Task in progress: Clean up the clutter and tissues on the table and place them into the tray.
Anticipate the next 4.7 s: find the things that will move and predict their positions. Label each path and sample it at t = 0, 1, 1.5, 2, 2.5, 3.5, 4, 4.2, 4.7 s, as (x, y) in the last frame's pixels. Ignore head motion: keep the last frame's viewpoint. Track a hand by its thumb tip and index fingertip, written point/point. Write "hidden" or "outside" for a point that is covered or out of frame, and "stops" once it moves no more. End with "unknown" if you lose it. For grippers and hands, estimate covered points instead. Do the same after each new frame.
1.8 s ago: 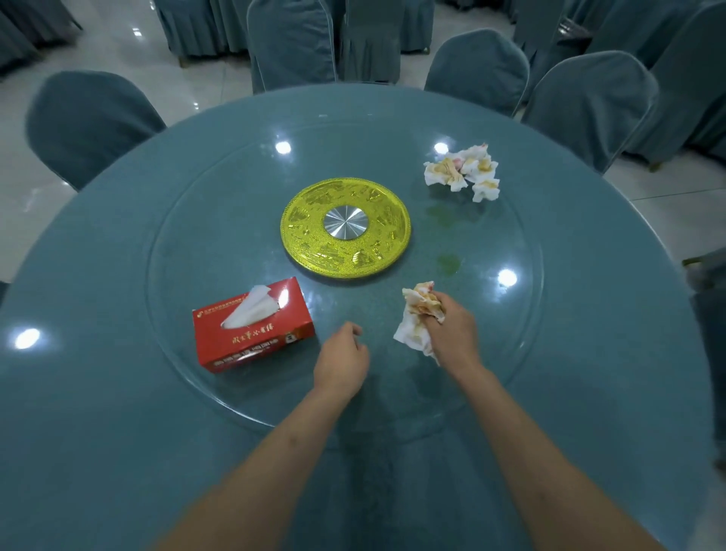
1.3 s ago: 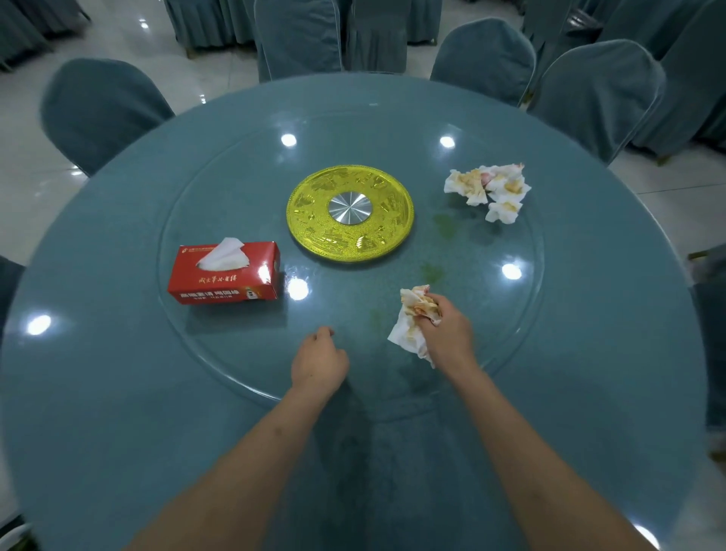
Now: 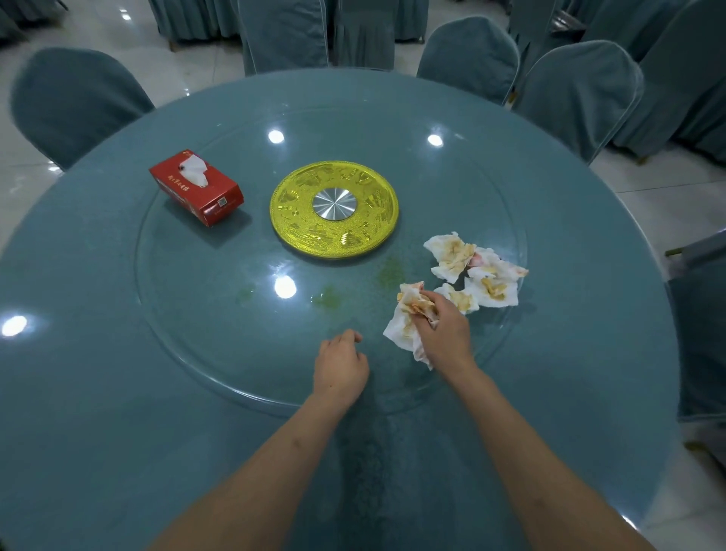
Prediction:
red tissue box: (196, 187) (227, 151) (242, 141) stops
small wad of stained tissues: (410, 319) (373, 325) (398, 316) (385, 324) (395, 298) (378, 374) (366, 379) (360, 383) (336, 396)
pile of stained tissues: (474, 273) (436, 318) (413, 337) (401, 345) (398, 311) (388, 383) (378, 388) (373, 388) (353, 399)
left hand: (350, 352)/(356, 336) (327, 348)/(328, 330) (349, 351)/(351, 337) (337, 354)/(341, 339) (331, 354)/(336, 341) (334, 380)/(340, 366) (326, 382)/(331, 368) (324, 384)/(331, 373) (287, 411)/(295, 389)
right hand: (413, 313)/(417, 295) (383, 339)/(383, 299) (398, 348)/(409, 297) (400, 348)/(396, 308) (410, 318)/(406, 279) (370, 407)/(389, 357) (361, 394)/(379, 362) (372, 414)/(374, 370) (356, 448)/(349, 389)

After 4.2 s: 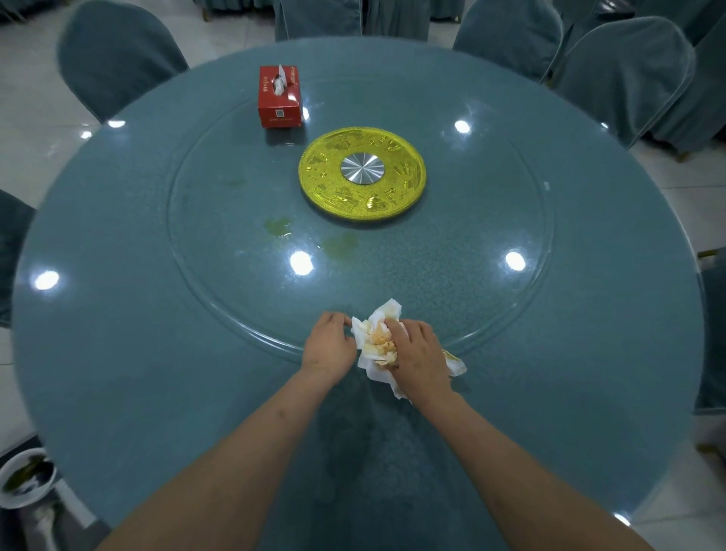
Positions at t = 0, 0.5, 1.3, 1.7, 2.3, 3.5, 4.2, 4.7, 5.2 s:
small wad of stained tissues: (377, 337) (353, 346) (38, 548) outside outside outside hidden hidden hidden
pile of stained tissues: (386, 352) (370, 358) (192, 466) (184, 545) (213, 546) (225, 542) (225, 542) hidden hidden
left hand: (342, 334)/(349, 325) (306, 353)/(314, 335) outside outside outside outside (82, 489)/(103, 461) (248, 351)/(260, 334) (272, 307)/(278, 294)
right hand: (386, 368)/(391, 326) (369, 396)/(366, 340) outside/(59, 515) outside outside outside (155, 452)/(162, 442) (318, 339)/(318, 332) (336, 301)/(339, 292)

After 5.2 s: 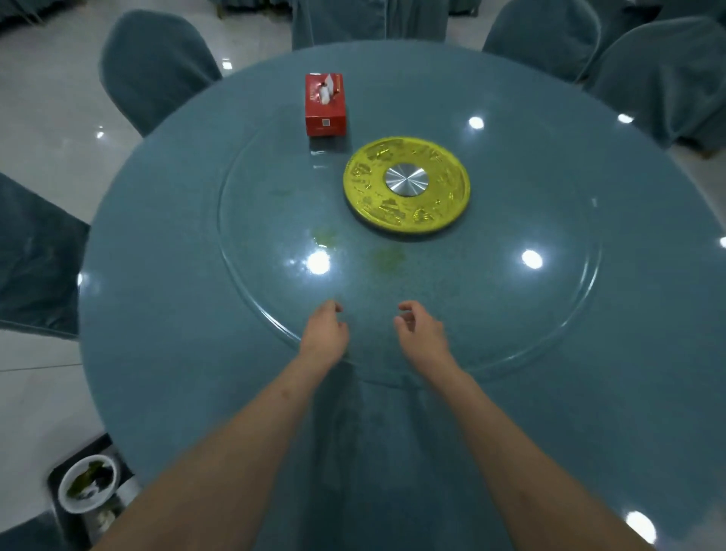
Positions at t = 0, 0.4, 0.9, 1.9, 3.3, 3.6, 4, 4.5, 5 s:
red tissue box: (326, 106) (321, 107) (300, 124) (273, 173) (305, 260) (329, 273) (338, 283) (349, 279) (320, 289)
fresh white tissues: (326, 89) (326, 89) (326, 89) (326, 89) (326, 89) (318, 259) (334, 256) (339, 242) (347, 282)
left hand: (334, 323)/(337, 310) (334, 322)/(339, 313) (318, 305)/(329, 294) (325, 310)/(329, 298) (292, 255)/(264, 233) (315, 269)/(284, 249) (332, 280)/(298, 263) (338, 285)/(300, 260) (332, 285)/(301, 260)
right hand: (399, 319)/(399, 309) (411, 315)/(411, 306) (407, 305)/(405, 296) (395, 302)/(392, 294) (322, 238)/(321, 214) (325, 253)/(318, 241) (338, 228)/(339, 229) (362, 196)/(357, 196) (332, 247)/(333, 247)

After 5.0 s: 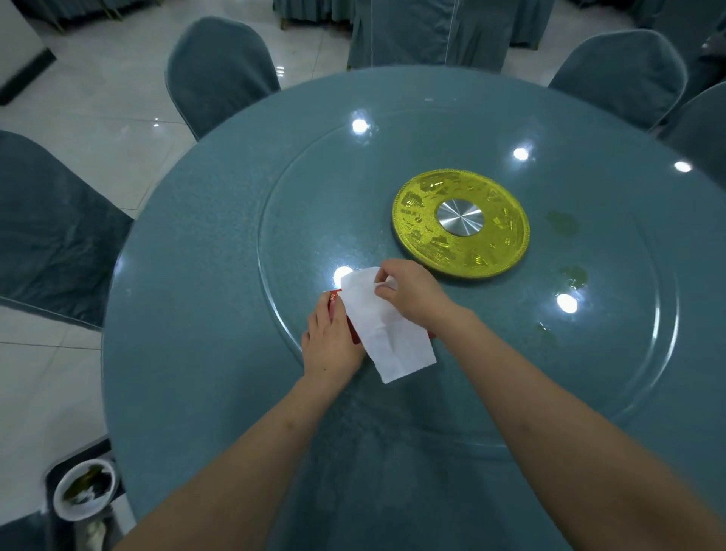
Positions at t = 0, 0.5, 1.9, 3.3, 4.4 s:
red tissue box: (354, 324) (387, 323) (364, 316) (364, 243) (364, 243)
fresh white tissues: (387, 325) (391, 271) (385, 332) (435, 352) (471, 348)
left hand: (372, 330)/(342, 295) (378, 329)/(343, 300) (368, 334)/(340, 295) (377, 354)/(369, 328) (368, 358)/(371, 328)
right hand: (379, 288)/(380, 288) (421, 237)/(418, 231) (391, 297)/(386, 291) (427, 372)/(434, 356) (478, 369)/(472, 357)

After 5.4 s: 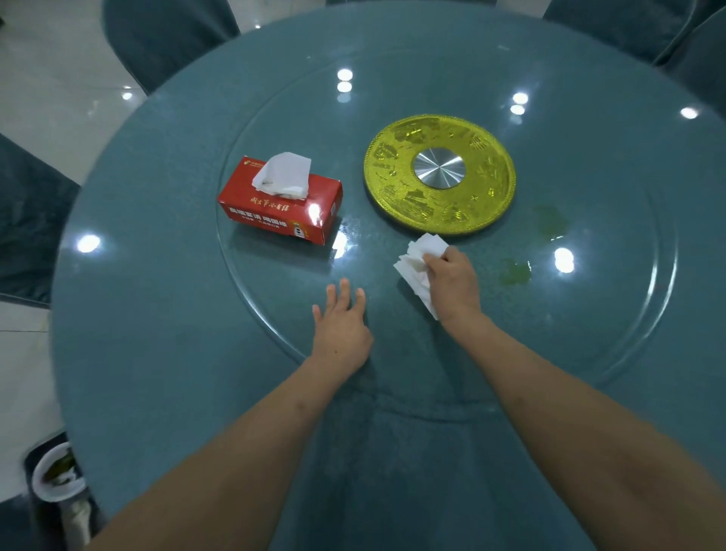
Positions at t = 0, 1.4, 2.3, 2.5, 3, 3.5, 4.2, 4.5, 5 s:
fresh white tissues: (421, 269) (388, 330) (381, 308) (389, 295) (376, 343) (438, 255) (379, 336) (388, 312) (389, 237)
left hand: (355, 326)/(355, 287) (342, 327)/(345, 283) (328, 331)/(324, 288) (321, 326)/(318, 284) (339, 321)/(350, 291) (365, 318)/(369, 280) (329, 294)/(330, 263) (326, 301)/(333, 276) (330, 309)/(329, 269)
right hand: (425, 265)/(434, 275) (402, 347)/(391, 329) (392, 330)/(381, 309) (395, 301)/(391, 300) (387, 367)/(373, 344) (446, 275)/(443, 262) (391, 363)/(383, 345) (398, 336)/(393, 320) (403, 243)/(397, 244)

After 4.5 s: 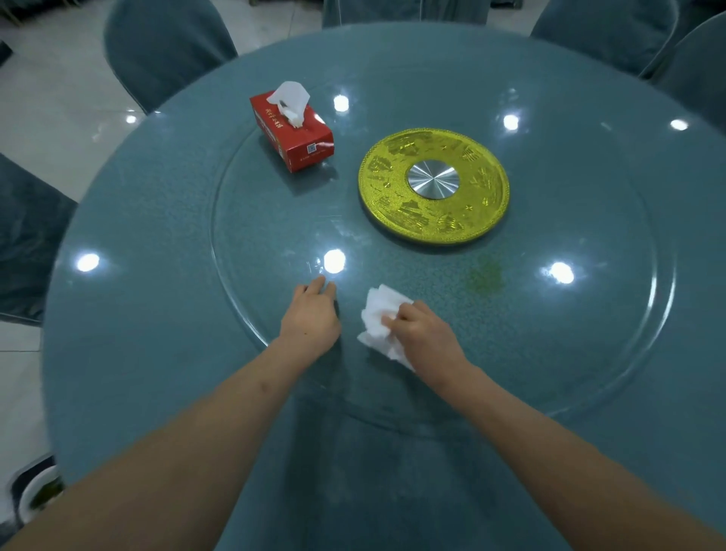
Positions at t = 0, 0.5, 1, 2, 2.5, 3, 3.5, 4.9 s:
fresh white tissues: (385, 323) (384, 248) (363, 342) (364, 333) (396, 336) (400, 314) (444, 240) (411, 255)
left hand: (321, 312)/(328, 288) (325, 320)/(324, 280) (312, 310)/(317, 272) (297, 290)/(300, 256) (335, 312)/(353, 280) (350, 321)/(365, 287) (345, 321)/(363, 285) (335, 316)/(348, 277)
right hand: (395, 348)/(389, 330) (398, 254)/(392, 254) (378, 360)/(363, 346) (381, 356)/(370, 345) (407, 352)/(399, 346) (413, 334)/(408, 329) (450, 267)/(449, 257) (420, 281)/(402, 266)

